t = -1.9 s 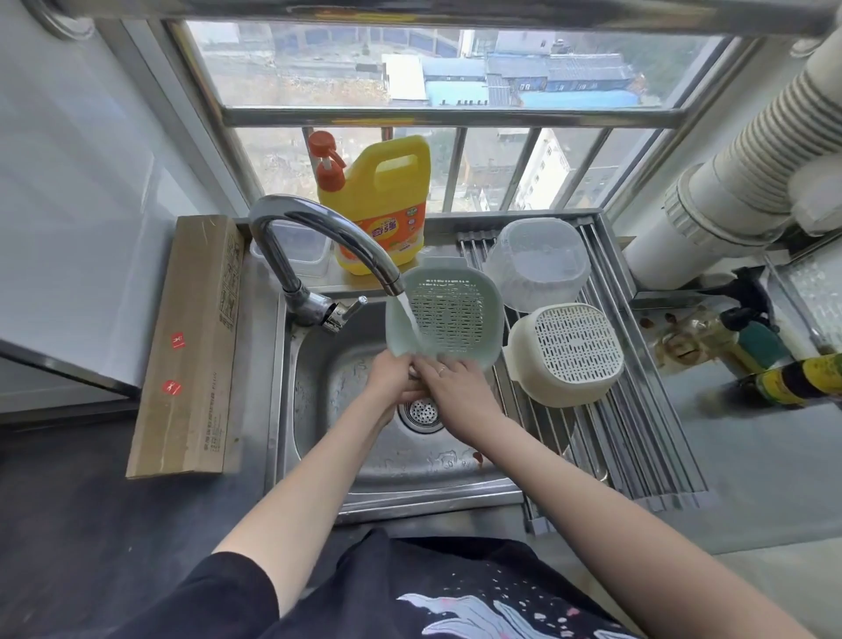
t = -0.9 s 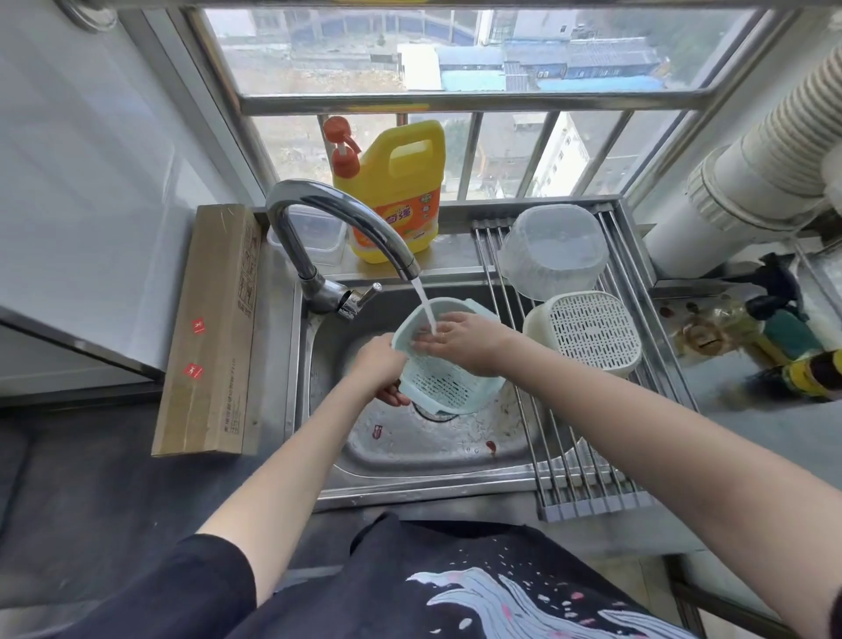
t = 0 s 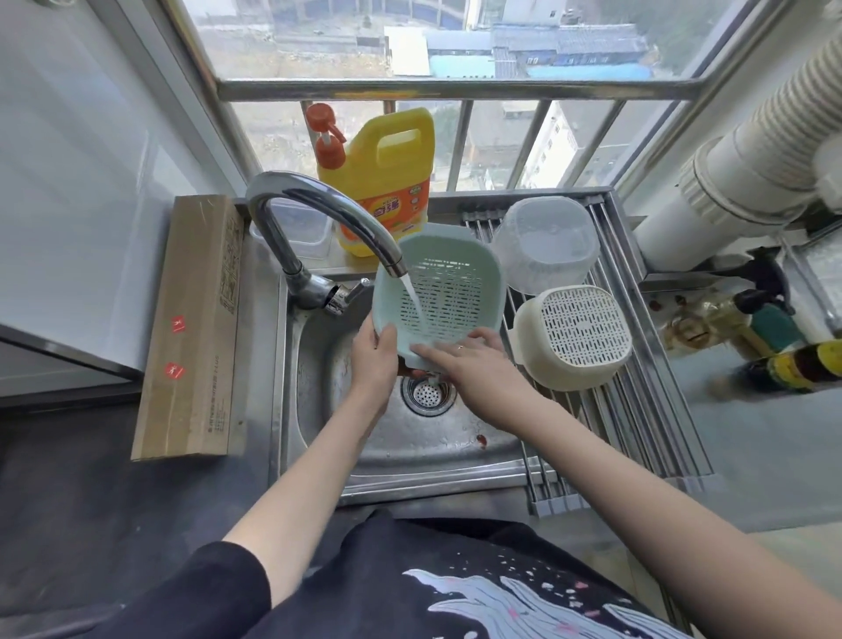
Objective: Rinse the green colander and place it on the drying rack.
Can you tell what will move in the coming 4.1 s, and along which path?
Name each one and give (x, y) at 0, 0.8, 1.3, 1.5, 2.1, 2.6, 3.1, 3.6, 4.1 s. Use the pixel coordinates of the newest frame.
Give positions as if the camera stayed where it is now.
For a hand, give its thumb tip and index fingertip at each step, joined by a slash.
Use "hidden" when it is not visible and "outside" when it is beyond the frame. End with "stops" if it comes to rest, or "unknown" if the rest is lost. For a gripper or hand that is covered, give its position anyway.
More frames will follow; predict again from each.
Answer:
green plastic colander: (439, 295) (457, 325) (437, 334) (437, 329) (457, 345) (444, 347) (428, 335) (413, 345) (416, 357)
left hand: (390, 332)/(398, 313) (413, 343)/(417, 323) (359, 314)/(372, 322) (345, 328)/(353, 330) (428, 279)/(420, 283) (404, 284)/(412, 294) (408, 311)/(400, 332) (405, 315)/(412, 327) (398, 317)/(410, 324)
right hand: (454, 360)/(413, 334) (452, 384)/(452, 371) (464, 334)/(460, 352) (476, 326)/(457, 326) (492, 338)/(474, 337) (484, 311)/(471, 323) (473, 305)/(464, 311) (415, 374)/(408, 331) (407, 344)/(432, 319)

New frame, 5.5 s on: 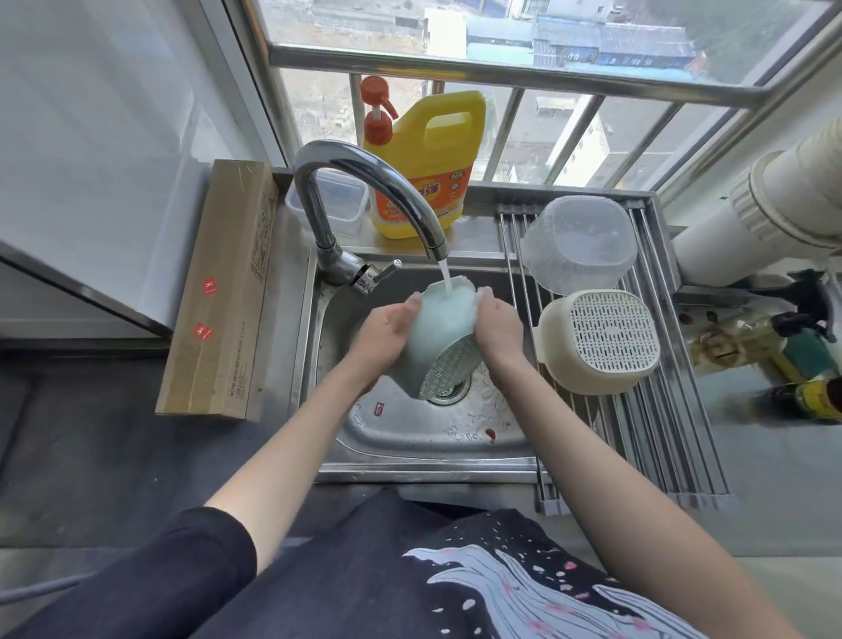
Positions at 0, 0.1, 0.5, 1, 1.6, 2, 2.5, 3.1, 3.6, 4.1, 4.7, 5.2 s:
green plastic colander: (438, 339) (433, 347) (436, 344) (454, 321) (456, 324) (454, 322) (459, 314) (443, 358) (429, 350) (428, 330) (438, 322) (448, 313)
left hand: (423, 292)/(429, 323) (428, 284)/(433, 315) (434, 280)/(450, 303) (440, 262)/(465, 283) (439, 272)/(463, 287) (454, 294)/(457, 318) (438, 259)/(473, 282) (432, 292)/(460, 318) (427, 277)/(455, 316) (426, 263)/(446, 288) (408, 265)/(428, 293) (412, 284)/(437, 288)
right hand: (482, 290)/(462, 313) (461, 292)/(449, 312) (417, 380)/(444, 301) (457, 328)/(471, 309) (439, 335)/(478, 289) (502, 296)/(471, 298) (488, 291)/(470, 282) (459, 342)/(445, 300) (443, 326)/(423, 307) (418, 332)/(451, 275) (476, 283)/(460, 285) (480, 320)/(460, 316)

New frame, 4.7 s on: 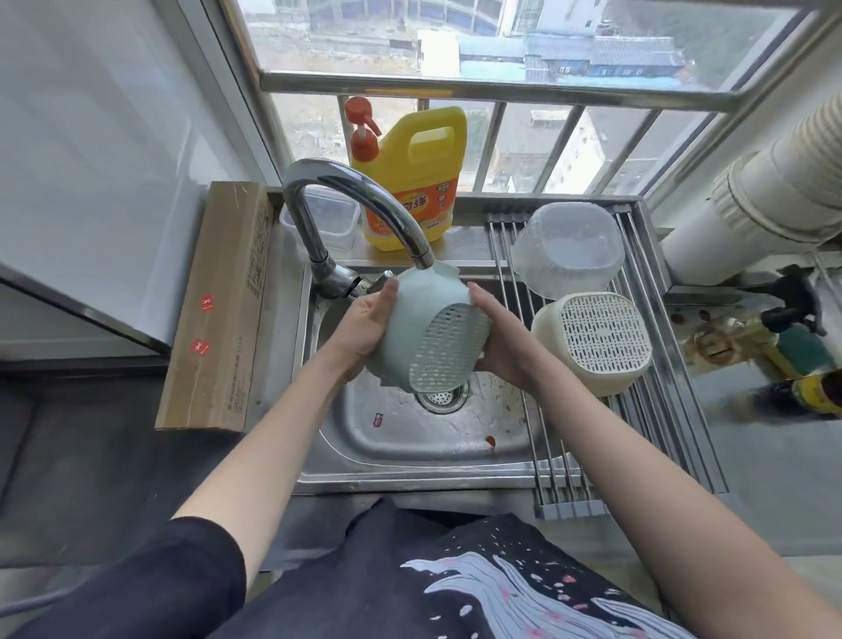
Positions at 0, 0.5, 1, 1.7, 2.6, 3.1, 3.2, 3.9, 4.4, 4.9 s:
green plastic colander: (429, 329) (440, 320) (435, 328) (428, 309) (436, 316) (449, 309) (449, 313) (446, 300) (433, 330) (430, 324)
left hand: (397, 274)/(418, 301) (401, 292)/(426, 296) (398, 271)/(437, 289) (395, 276)/(418, 288) (387, 265)/(416, 276) (422, 282)/(430, 283) (419, 277)/(426, 281) (440, 287)/(447, 280) (390, 268)/(417, 281) (424, 262)/(439, 287)
right hand: (465, 290)/(451, 292) (472, 327)/(453, 323) (512, 300)/(512, 285) (435, 341)/(424, 302) (483, 310)/(472, 317) (482, 295)/(479, 330) (487, 291)/(473, 315) (481, 283)/(476, 318) (484, 300)/(445, 315) (443, 342)/(430, 335)

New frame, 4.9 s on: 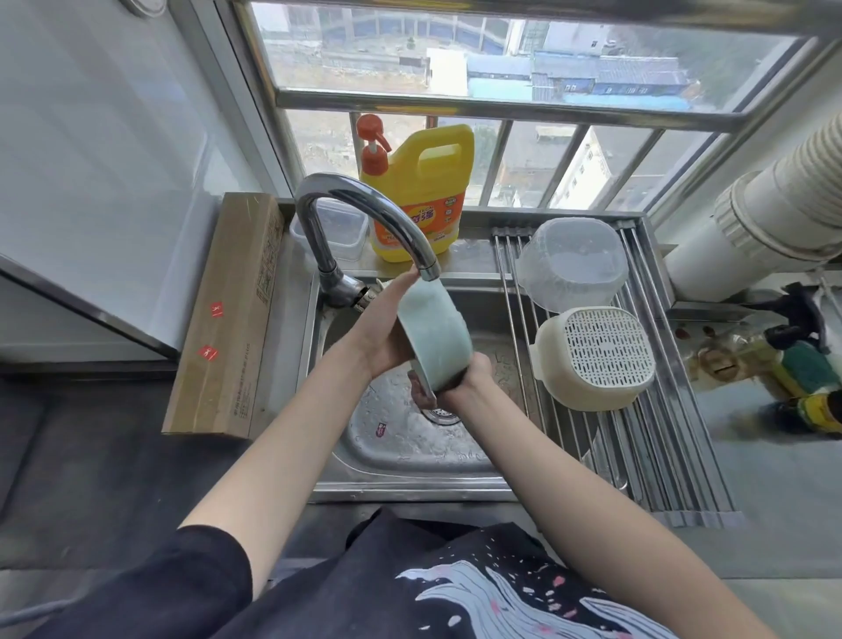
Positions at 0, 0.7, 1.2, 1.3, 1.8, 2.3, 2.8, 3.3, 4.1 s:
green plastic colander: (434, 335) (454, 317) (444, 316) (446, 314) (437, 320) (458, 319) (498, 334) (471, 339) (450, 341)
left hand: (430, 273)/(444, 298) (440, 252)/(452, 262) (434, 266)/(438, 282) (431, 265)/(436, 281) (396, 280)/(414, 303) (403, 306)/(418, 316) (469, 274)/(480, 289) (449, 279)/(434, 314) (425, 350)/(428, 300)
right hand: (447, 353)/(434, 345) (482, 341)/(469, 339) (478, 323)/(456, 332) (479, 315)/(453, 325) (500, 311)/(454, 310) (505, 331)/(487, 335) (532, 321)/(503, 325) (508, 336)/(481, 330) (525, 318)/(491, 340)

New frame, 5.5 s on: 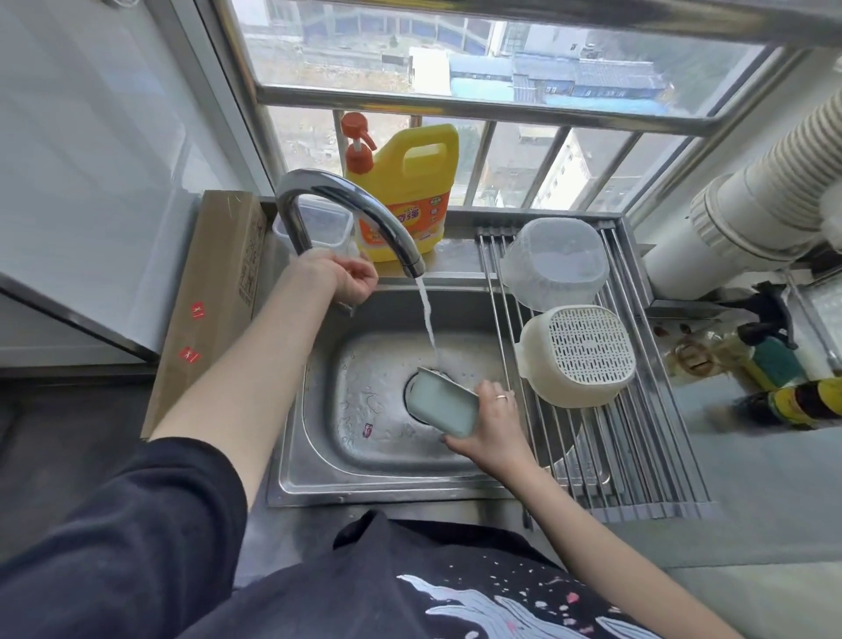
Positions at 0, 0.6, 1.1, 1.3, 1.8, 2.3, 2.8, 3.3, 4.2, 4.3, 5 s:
green plastic colander: (443, 402) (441, 382) (447, 391) (454, 386) (443, 368) (449, 350) (461, 369) (472, 389) (469, 388) (468, 377) (457, 383)
chrome faucet lever: (350, 298) (360, 283) stops
left hand: (350, 263)/(365, 254) (367, 326)/(382, 342) (411, 361)/(410, 367) (422, 338)/(425, 341) (419, 316)/(430, 319) (396, 348)/(410, 350) (404, 367)/(423, 349) (414, 353)/(427, 341) (431, 368)/(428, 368) (426, 359)/(421, 359) (371, 386)/(387, 370)
right hand: (441, 437)/(475, 399) (444, 398)/(480, 351) (481, 381)/(453, 411) (463, 388)/(432, 416) (476, 379)/(463, 384) (506, 372)/(494, 383) (512, 384)/(499, 390) (520, 378)/(512, 374) (520, 369)/(515, 388) (519, 372)/(513, 385) (456, 431)/(486, 361)

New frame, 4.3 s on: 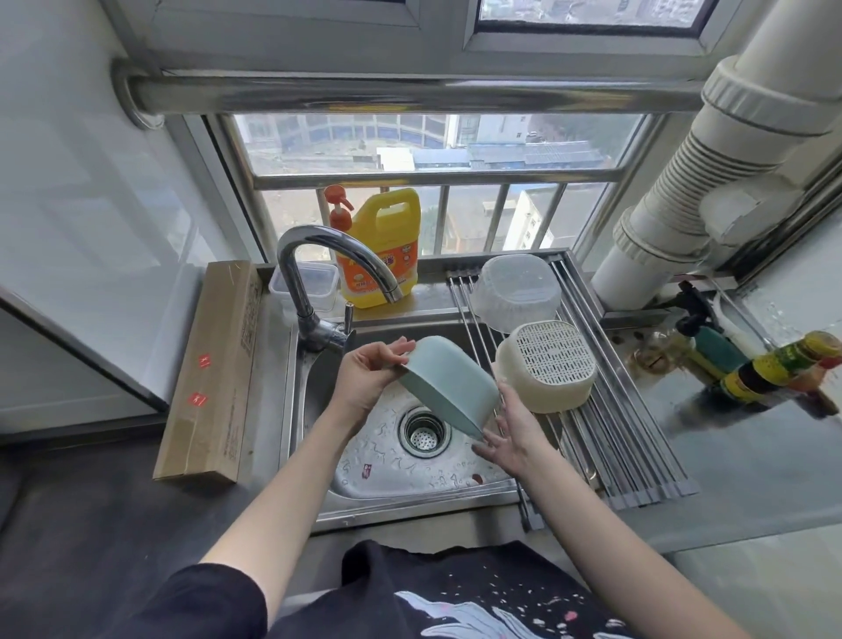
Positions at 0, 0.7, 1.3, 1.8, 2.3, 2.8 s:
green plastic colander: (450, 386) (440, 389) (516, 437) (577, 450) stops
left hand: (411, 372)/(406, 368) (365, 409)/(378, 393) (455, 428)/(461, 428) (511, 448)/(522, 436) (574, 433)/(562, 392) (570, 437)/(567, 398)
right hand: (493, 377)/(493, 396) (444, 433)/(462, 367) (561, 421)/(550, 419) (632, 432)/(626, 419) (583, 412)/(593, 377) (573, 413)/(583, 379)

